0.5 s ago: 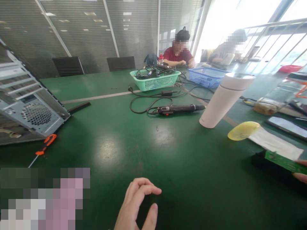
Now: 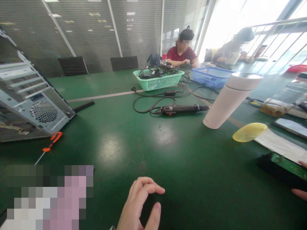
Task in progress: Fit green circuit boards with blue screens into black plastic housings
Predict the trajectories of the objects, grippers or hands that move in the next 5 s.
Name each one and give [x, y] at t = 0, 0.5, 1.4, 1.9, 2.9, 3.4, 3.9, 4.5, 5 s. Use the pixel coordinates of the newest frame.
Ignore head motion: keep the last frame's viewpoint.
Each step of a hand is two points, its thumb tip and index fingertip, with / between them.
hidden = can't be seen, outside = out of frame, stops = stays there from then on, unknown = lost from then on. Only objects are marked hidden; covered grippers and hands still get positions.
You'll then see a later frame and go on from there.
green circuit board with blue screen: hidden [239, 158] [174, 177] [163, 172] [172, 181] [177, 193] [172, 193] [166, 193] [150, 177]
black plastic housing: [284, 174] [240, 163] [172, 185] [179, 188] [175, 184] [180, 195] [190, 201] [191, 199] [188, 197]

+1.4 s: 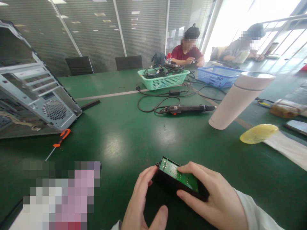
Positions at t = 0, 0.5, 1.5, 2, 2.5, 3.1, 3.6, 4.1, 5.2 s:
green circuit board with blue screen: [179, 175] [168, 171] [177, 180] [183, 191] [177, 191] [172, 190] [156, 174] [152, 172] [152, 173]
black plastic housing: [179, 182] [186, 186] [181, 182] [185, 192] [195, 198] [197, 195] [193, 193] [202, 163] hidden
left hand: [159, 203]/[156, 170] [160, 200]/[160, 169] [155, 191]/[152, 169] [164, 207]/[161, 190] unknown
right hand: [179, 185]/[177, 174] [181, 164]/[196, 222] [185, 189]/[177, 169] [189, 208]/[185, 171] [189, 195]/[183, 166] [188, 196]/[179, 166] [197, 174]/[183, 157] [197, 160]/[182, 158] unknown

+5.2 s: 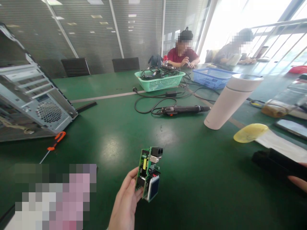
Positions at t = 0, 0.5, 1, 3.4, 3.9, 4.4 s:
green circuit board with blue screen: [149, 174] [149, 174] [168, 190] hidden hidden [238, 162]
black plastic housing: hidden hidden [285, 175] [285, 175] [285, 175] [239, 165]
left hand: [137, 173]/[142, 169] [134, 172]/[147, 177] [149, 184]/[157, 185] [149, 188]/[159, 180] stops

